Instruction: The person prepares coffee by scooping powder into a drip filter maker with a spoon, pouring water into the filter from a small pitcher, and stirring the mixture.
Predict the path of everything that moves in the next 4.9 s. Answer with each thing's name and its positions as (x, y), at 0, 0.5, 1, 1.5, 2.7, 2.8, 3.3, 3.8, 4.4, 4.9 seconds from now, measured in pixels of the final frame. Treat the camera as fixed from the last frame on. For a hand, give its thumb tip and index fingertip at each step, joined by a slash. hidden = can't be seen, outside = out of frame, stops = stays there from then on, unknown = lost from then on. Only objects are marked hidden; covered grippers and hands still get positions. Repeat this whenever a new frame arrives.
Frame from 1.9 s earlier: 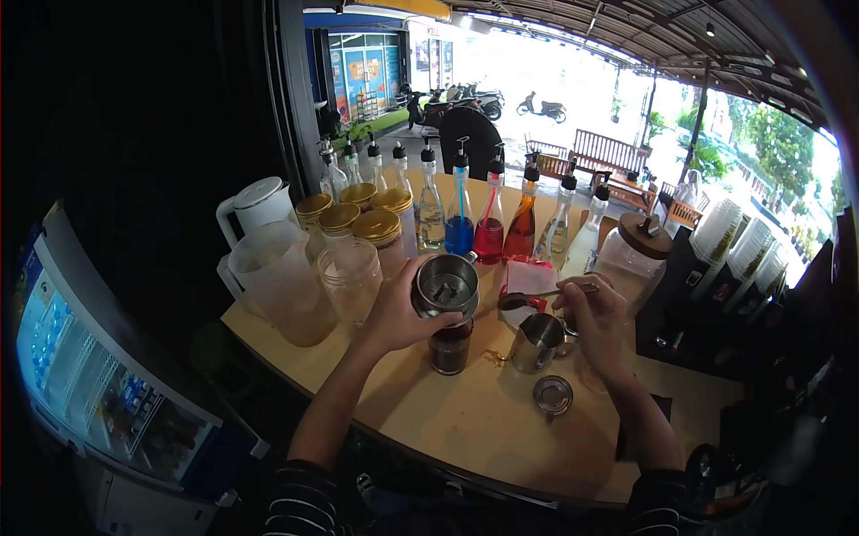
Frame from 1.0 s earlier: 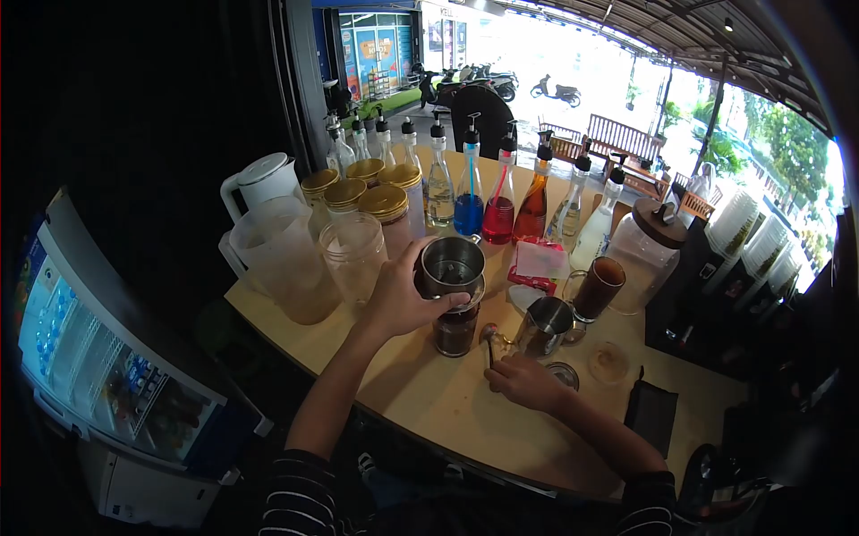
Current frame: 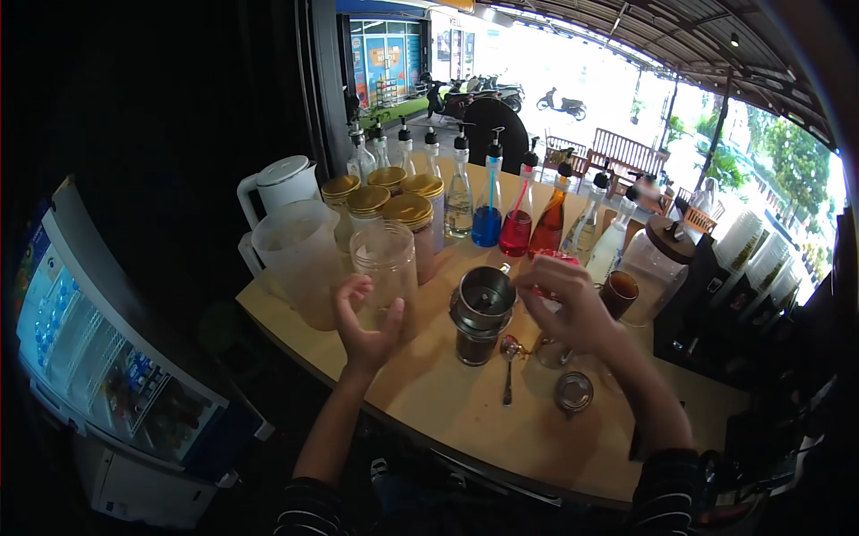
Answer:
clear plastic powder jar: (385, 271) (391, 271) (396, 276) (397, 281) (394, 282) (397, 279) (400, 281) (406, 275) stops
white plastic spoon: hidden hidden hidden hidden (372, 277) (373, 272) (429, 245) (537, 273) (531, 276) (521, 268)
left hand: (409, 309)/(370, 275) (398, 321)/(371, 278) (392, 321)/(368, 270) (391, 323)/(367, 270) (392, 321)/(366, 270) (393, 321)/(366, 270) (409, 332)/(377, 290) (435, 326)/(397, 286) stops
right hand: (524, 295)/(516, 289) (388, 241)/(384, 241) (406, 294)/(392, 291) (408, 293)/(393, 288) (396, 270)/(393, 270) (401, 265)/(395, 264) (461, 253)/(457, 245) (573, 286)/(569, 274) (565, 293)/(558, 279) (555, 286)/(546, 270)

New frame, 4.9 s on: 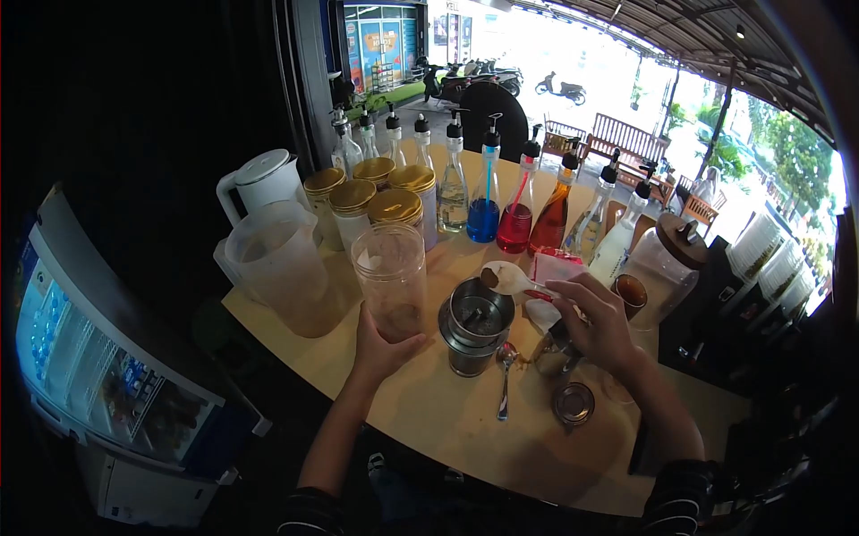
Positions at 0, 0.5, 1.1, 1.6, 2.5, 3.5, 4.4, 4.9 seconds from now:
white plastic spoon: (521, 281) (519, 284) (519, 286) (522, 285) (516, 309) (519, 286) (498, 261) hidden
left hand: (423, 337)/(387, 292) (425, 336)/(388, 291) (423, 335)/(388, 291) (424, 336)/(387, 288) (423, 336)/(390, 293) (424, 336)/(388, 290) (423, 336)/(376, 292) (414, 332)/(365, 293)
right hand: (559, 303)/(550, 284) (555, 305)/(547, 284) (554, 306)/(545, 284) (559, 307)/(551, 285) (552, 333)/(542, 315) (553, 311)/(544, 290) (542, 292)/(524, 269) (420, 250)/(397, 245)

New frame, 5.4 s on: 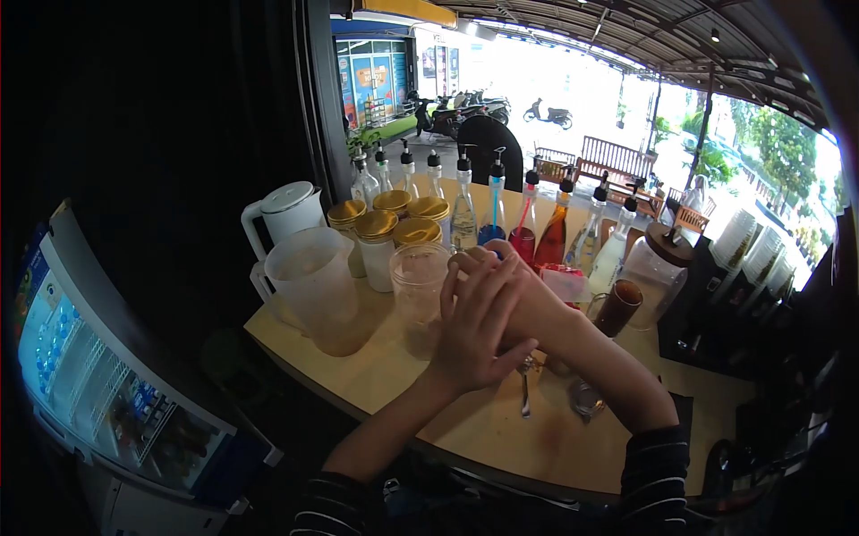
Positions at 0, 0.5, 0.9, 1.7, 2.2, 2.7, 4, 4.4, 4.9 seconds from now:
small steel pitcher: (567, 354) (567, 354) (567, 354) (587, 327) (558, 281) (546, 271) (547, 263) (543, 259) (569, 266)
left hand: (532, 343)/(509, 273) (581, 372)/(586, 339) (501, 337)/(475, 311) (516, 346)/(492, 301) stops
right hand: (469, 310)/(455, 289) (598, 338)/(598, 320) (602, 348)/(600, 348) (616, 319)/(618, 321) (583, 267)/(593, 264) (557, 256)/(571, 253) (555, 250)/(568, 249) (551, 247)/(563, 245) (582, 256)/(592, 260)

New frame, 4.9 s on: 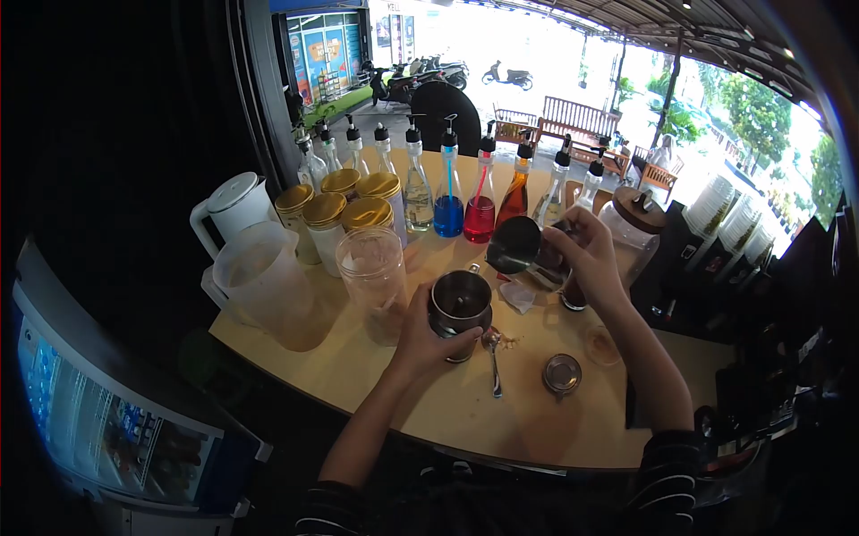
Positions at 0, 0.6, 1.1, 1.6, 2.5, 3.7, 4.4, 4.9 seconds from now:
metal spoon: (494, 363) (494, 363) (494, 363) (507, 346) (468, 289) (471, 292) (477, 283) (480, 283)
small steel pitcher: (528, 252) (558, 322) (552, 336) stops
right hand: (544, 233)/(555, 236) (578, 306)/(585, 313) (540, 346)/(541, 334) (513, 361)/(512, 354) (490, 291)/(486, 287) (488, 297)/(484, 289) (502, 294)/(488, 289) (504, 301)/(497, 295)

